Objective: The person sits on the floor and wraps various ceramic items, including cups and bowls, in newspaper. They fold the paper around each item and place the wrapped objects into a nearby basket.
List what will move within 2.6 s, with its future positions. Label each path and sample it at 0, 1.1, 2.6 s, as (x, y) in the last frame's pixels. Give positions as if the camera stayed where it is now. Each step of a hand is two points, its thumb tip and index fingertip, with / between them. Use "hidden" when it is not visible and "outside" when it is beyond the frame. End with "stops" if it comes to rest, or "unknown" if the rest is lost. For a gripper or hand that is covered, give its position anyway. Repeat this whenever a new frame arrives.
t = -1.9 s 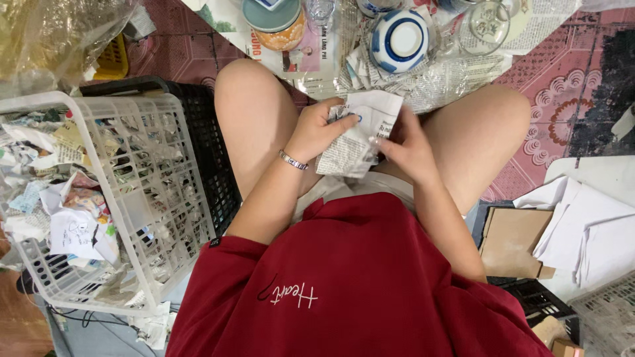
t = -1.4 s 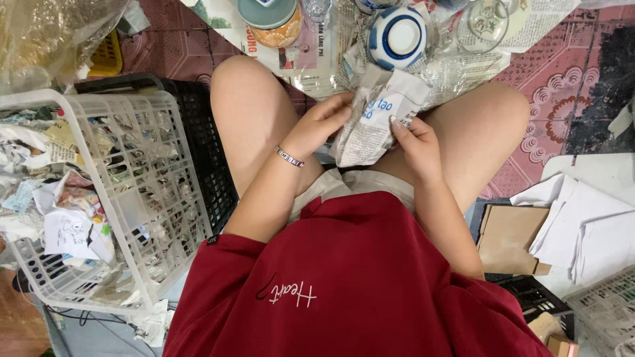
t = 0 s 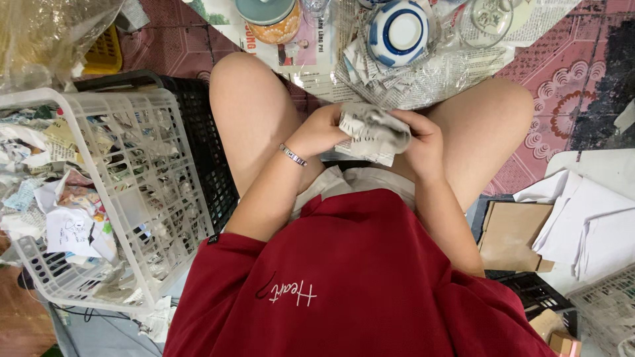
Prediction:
newspaper piece with blue lettering: (373, 134) (367, 123) (317, 43)
small clear drinking glass: (314, 5) (314, 5) (337, 0)
left hand: (357, 131)/(363, 115) (359, 131)/(354, 94) (353, 83)/(321, 44)
right hand: (391, 132)/(392, 114) (393, 114)/(394, 107) (345, 25)/(352, 19)

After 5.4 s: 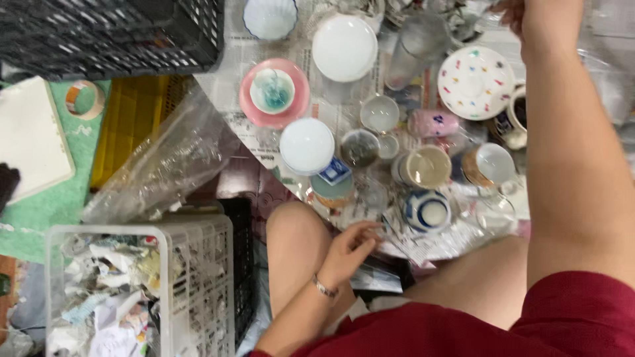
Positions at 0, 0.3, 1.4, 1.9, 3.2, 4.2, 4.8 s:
white cup with blue flowers: hidden (390, 221) (377, 263) (383, 259) (372, 244) (370, 253) (398, 290)
colourful printed newspaper sheet: hidden (390, 227) (374, 277) (375, 268) (387, 272) (393, 305) (376, 265)
left hand: (373, 241)/(377, 223) (356, 261)/(365, 231) (345, 242)/(367, 236) (349, 242)/(369, 236) (345, 237)/(376, 238) (339, 242)/(368, 236) (355, 245)/(375, 247)

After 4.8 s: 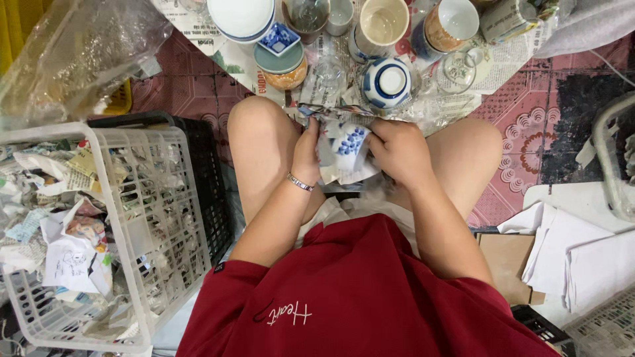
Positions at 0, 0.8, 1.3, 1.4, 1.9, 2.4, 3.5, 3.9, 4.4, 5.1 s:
white cup with blue flowers: (351, 145) outside outside outside hidden hidden hidden hidden hidden hidden
colourful printed newspaper sheet: (335, 139) (330, 127) (332, 121) (331, 122) (348, 131) (366, 172) (367, 159) (392, 130) (387, 126) (386, 127)
left hand: (312, 119)/(334, 120) (327, 120)/(351, 120) (326, 118)/(348, 117) (326, 118)/(347, 117) (339, 130)/(347, 119) (341, 134)/(356, 121) (338, 128)/(375, 136) (339, 152)/(352, 118) (336, 129)/(333, 116) (349, 141)/(331, 102)
right hand: (369, 136)/(377, 136) outside outside outside (378, 126)/(376, 87) (403, 165)/(404, 142) (392, 128)/(394, 125) (430, 122)/(435, 122) (416, 145)/(415, 128) (415, 151)/(422, 131)

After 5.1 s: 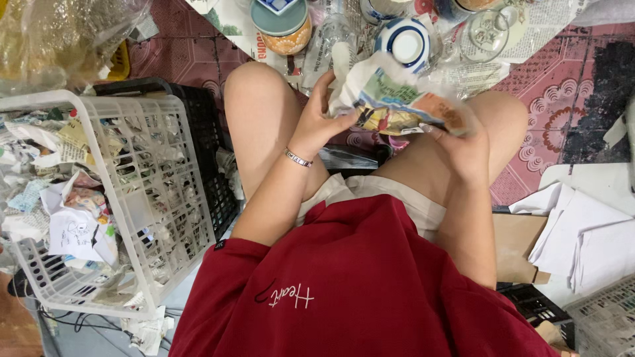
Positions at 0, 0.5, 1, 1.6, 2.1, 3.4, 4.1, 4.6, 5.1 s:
colourful printed newspaper sheet: (397, 101) (392, 113) (405, 106) (381, 152) (377, 145) (395, 115) (387, 111) (387, 117) (394, 115)
left hand: (356, 116)/(338, 71) (349, 124)/(356, 118) (345, 126)/(356, 109) (367, 155)/(372, 138) (354, 119)/(355, 100) (336, 114)/(329, 73) (357, 127)/(356, 112) (358, 129)/(362, 110) (356, 127)/(356, 112)
right hand: (427, 129)/(437, 108) (435, 146)/(429, 135) (443, 116)/(466, 98) (408, 135)/(421, 97) (406, 140)/(405, 125) (418, 115)/(418, 105) (409, 122)/(407, 116) (415, 125)/(411, 121) (423, 140)/(420, 138)

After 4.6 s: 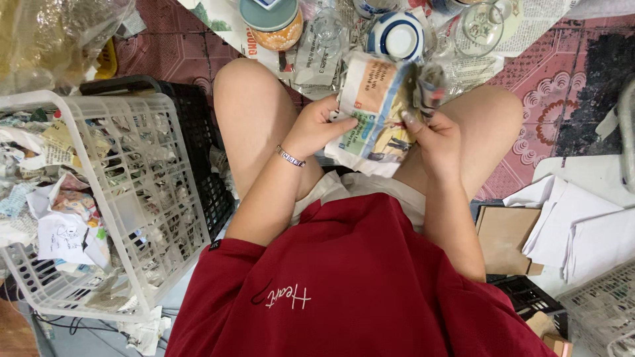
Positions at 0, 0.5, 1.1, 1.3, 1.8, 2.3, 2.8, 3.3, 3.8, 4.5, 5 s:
colourful printed newspaper sheet: (383, 111) (389, 109) (388, 118) (381, 109) (378, 142) (377, 138) (375, 157) (364, 150) (368, 146) (372, 137) (369, 136)
left hand: (354, 124)/(358, 105) (351, 122)/(351, 107) (355, 142)/(335, 75) (352, 147)/(343, 73) (350, 119)/(357, 75) (368, 127)/(372, 86) (366, 132)/(359, 126) (354, 122)/(346, 118) (352, 137)/(365, 121) (362, 137)/(366, 109) (366, 139)/(364, 115)
right hand: (411, 119)/(407, 116) (419, 134)/(416, 132) (422, 147)/(416, 143) (415, 127)/(414, 134) (406, 130)/(413, 130) (408, 114)/(401, 106) (389, 127)/(389, 128) (386, 151)/(382, 143) (392, 139)/(386, 133) (399, 133)/(393, 112) (389, 126)/(386, 118)

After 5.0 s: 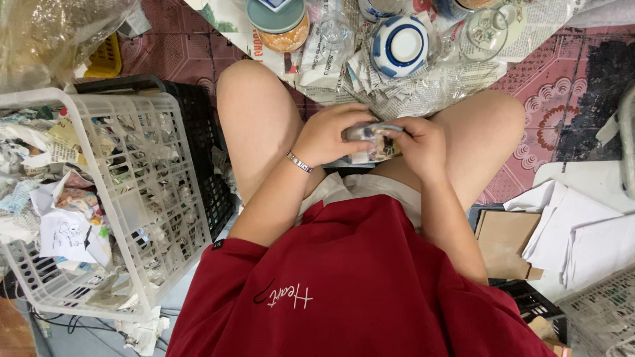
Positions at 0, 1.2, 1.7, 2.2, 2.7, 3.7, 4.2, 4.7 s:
small clear drinking glass: (333, 31) (364, 32) (339, 46) (332, 48) stops
colourful printed newspaper sheet: (371, 141) (331, 53) (324, 54) (332, 49) stops
left hand: (369, 144)/(367, 120) (324, 74)/(321, 77) (319, 71)/(305, 61) (313, 91)/(314, 83) (307, 86)/(313, 81) (276, 65)/(287, 63) (277, 64)/(289, 62) (280, 78)/(303, 67)
right hand: (391, 131)/(388, 124) (379, 54)/(386, 47) (342, 59)/(345, 50) (343, 63)/(350, 34) outside outside outside unknown

